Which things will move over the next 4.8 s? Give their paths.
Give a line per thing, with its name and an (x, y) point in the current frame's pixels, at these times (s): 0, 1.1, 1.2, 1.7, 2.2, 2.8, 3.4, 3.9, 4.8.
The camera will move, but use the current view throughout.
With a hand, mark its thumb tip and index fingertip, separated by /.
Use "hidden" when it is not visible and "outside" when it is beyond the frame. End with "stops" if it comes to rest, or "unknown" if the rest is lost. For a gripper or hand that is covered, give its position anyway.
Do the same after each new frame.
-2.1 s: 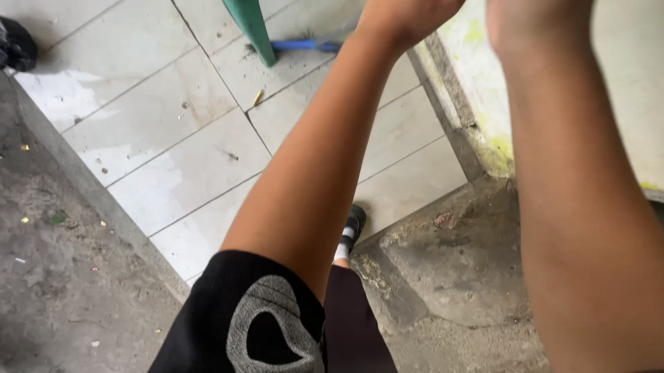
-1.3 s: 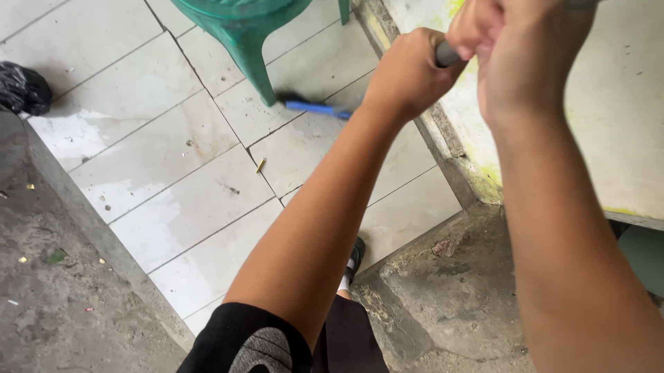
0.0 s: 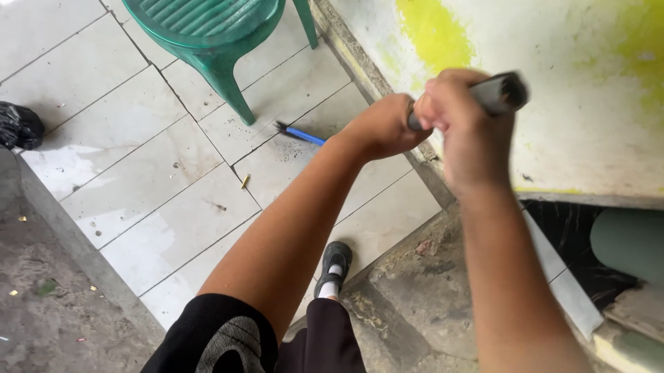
blue broom with grey handle: (308, 137) (244, 158) (209, 170) (60, 265) (38, 299) (312, 143) (291, 145) (126, 255) outside
left hand: (427, 131)/(414, 132) (317, 194)/(316, 183) (293, 203)/(295, 191) (188, 247)/(184, 242) (211, 228)/(205, 222) (366, 187)/(367, 174) (328, 207)/(328, 196) (193, 278)/(194, 265) (337, 330)/(324, 314)
right hand: (441, 86)/(452, 118) (251, 220)/(267, 226) (214, 235)/(233, 237) (88, 298)/(122, 296) (53, 265)/(128, 291) (309, 210)/(318, 204) (292, 211)/(307, 208) (156, 308)/(164, 293) outside/(340, 359)

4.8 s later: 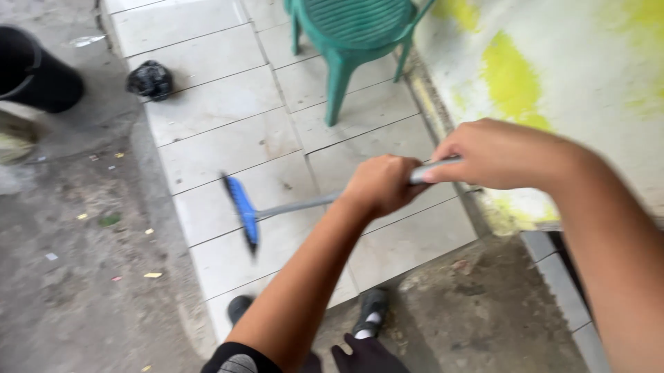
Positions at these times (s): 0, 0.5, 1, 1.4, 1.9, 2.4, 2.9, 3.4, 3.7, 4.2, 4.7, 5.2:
blue broom with grey handle: (245, 212) (441, 163) (365, 170) (205, 247) (99, 246) (251, 47) (247, 22) (101, 58) (94, 34) outside outside outside
small crumpled black plastic bag: (149, 81) (149, 81) (149, 81) (149, 81) (149, 81) (149, 81) (149, 81) (149, 81) (149, 81) (149, 81) (149, 81) (165, 45)
left hand: (426, 186)/(414, 182) (489, 203)/(492, 196) (407, 201)/(404, 192) (284, 234)/(281, 230) (258, 213)/(256, 205) (303, 87)/(305, 76) (294, 59)/(298, 56) (220, 93)/(214, 92) (228, 38)/(220, 40) outside (253, 1)/outside (194, 2)/outside
right hand: (421, 182)/(440, 179) (500, 206)/(503, 207) (416, 208)/(414, 208) (278, 248)/(296, 241) (240, 227)/(248, 214) (294, 83)/(295, 87) (292, 49)/(292, 50) (202, 68)/(208, 70) (204, 3)/(210, 4) outside outside outside

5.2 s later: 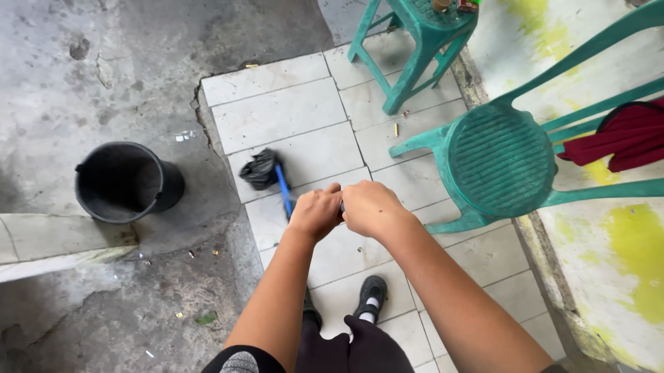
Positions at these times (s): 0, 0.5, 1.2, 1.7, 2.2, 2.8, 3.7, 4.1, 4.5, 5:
blue broom with grey handle: (284, 191) (281, 157) (354, 86) (241, 144) (235, 105) (203, 101) (217, 42) (218, 75) (189, 99) outside
small crumpled black plastic bag: (261, 170) (157, 154) stops
left hand: (345, 212)/(341, 207) (397, 164)/(383, 156) (386, 130)/(391, 114) (328, 142)/(321, 138) (321, 86)/(313, 82) (260, 141)/(263, 135) (284, 77)/(276, 58) (289, 94)/(281, 83) (284, 80)/(269, 89) (277, 36)/(275, 20)
right hand: (352, 217)/(357, 215) (404, 160)/(406, 154) (390, 126)/(389, 123) (333, 138)/(330, 134) (319, 76)/(315, 75) (272, 149)/(260, 136) (283, 61)/(282, 59) (293, 79)/(292, 81) (279, 39)/(266, 39) (283, 20)/(282, 21)

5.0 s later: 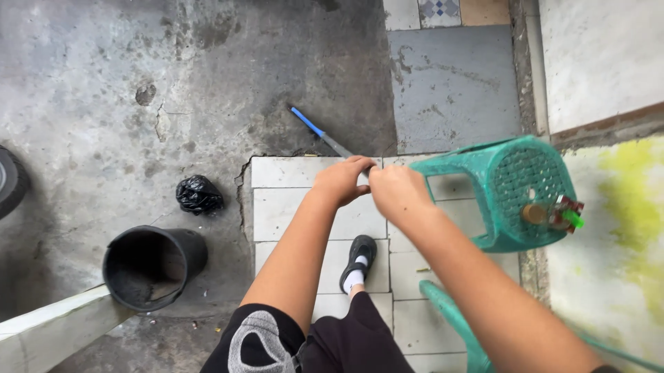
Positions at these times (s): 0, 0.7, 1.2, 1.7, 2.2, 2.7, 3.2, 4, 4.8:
blue broom with grey handle: (310, 124) (296, 122) (255, 117) (261, 115) (321, 127) (268, 139) (362, 222) (356, 141) (321, 136)
left hand: (369, 189)/(372, 166) (362, 172)/(363, 156) (350, 168)/(352, 157) (340, 173)/(344, 162) (358, 182)/(365, 171) (360, 176)/(359, 165) (378, 175)/(360, 160) (366, 149)/(365, 150) (337, 155)/(338, 153)
right hand: (384, 186)/(381, 182) (373, 171)/(375, 166) (365, 169)/(361, 157) (356, 175)/(353, 165) (362, 184)/(372, 181) (385, 187)/(383, 169) (321, 135)/(341, 150) (317, 133)/(341, 150) (283, 135)/(306, 148)

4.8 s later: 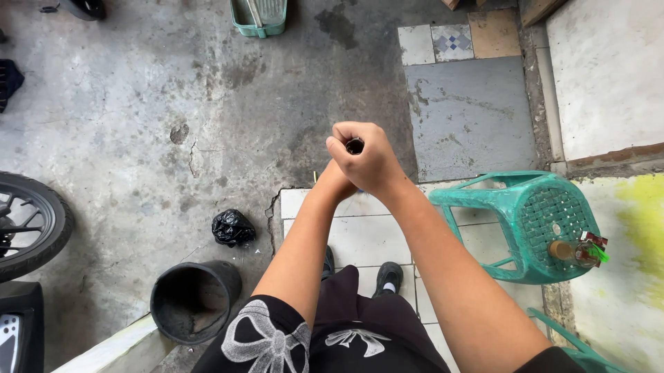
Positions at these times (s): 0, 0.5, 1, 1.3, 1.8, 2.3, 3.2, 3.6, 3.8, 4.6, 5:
blue broom with grey handle: (355, 146) (321, 165) (451, 123) (543, 86) (501, 111) (416, 129) (383, 41) (398, 7) (405, 15) (356, 112) (348, 116)
left hand: (364, 164)/(364, 162) (367, 167)/(362, 169) (497, 142)/(490, 132) (568, 126)/(570, 117) (533, 171)/(537, 160) (470, 174)/(471, 170) (436, 62)/(432, 57) (428, 64)/(429, 53) (419, 96)/(424, 90) (417, 156)/(417, 138) (431, 133)/(444, 113)
right hand: (331, 143)/(350, 154) (350, 158)/(367, 168) (527, 105)/(529, 132) (590, 97)/(583, 112) (535, 175)/(536, 169) (496, 178)/(490, 180) (449, 62)/(447, 59) (427, 72)/(427, 70) (423, 98)/(425, 95) (444, 146)/(441, 144) (465, 123)/(467, 117)

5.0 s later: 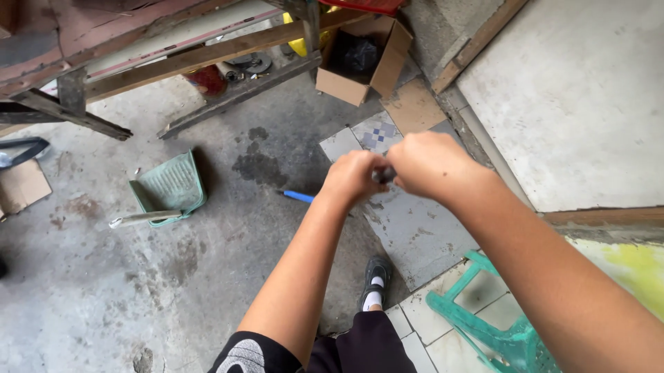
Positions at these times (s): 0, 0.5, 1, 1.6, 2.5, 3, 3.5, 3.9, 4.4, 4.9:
blue broom with grey handle: (301, 197) (273, 121) (259, 245) (293, 272) (155, 309) (177, 372) (186, 345) (165, 337) (143, 367) outside
green long-handled dustpan: (169, 190) (169, 190) (169, 190) (169, 190) (230, 192) (210, 190) (205, 180) (199, 174) (220, 242) (262, 272)
left hand: (383, 190)/(388, 170) (341, 156)/(342, 145) (342, 241)/(342, 217) (298, 227)/(298, 214) (169, 193)/(177, 207) (203, 206)/(198, 205) (216, 211)/(217, 210) (207, 207)/(204, 211) (155, 223)/(156, 222) (198, 256)/(203, 253)
right hand: (405, 178)/(407, 172) (354, 164)/(351, 158) (363, 233)/(361, 229) (227, 232)/(250, 208) (242, 215)/(228, 198) (217, 213)/(189, 184) (220, 225)/(217, 214) (223, 211)/(221, 212) (197, 231)/(191, 225) (235, 247)/(232, 242)

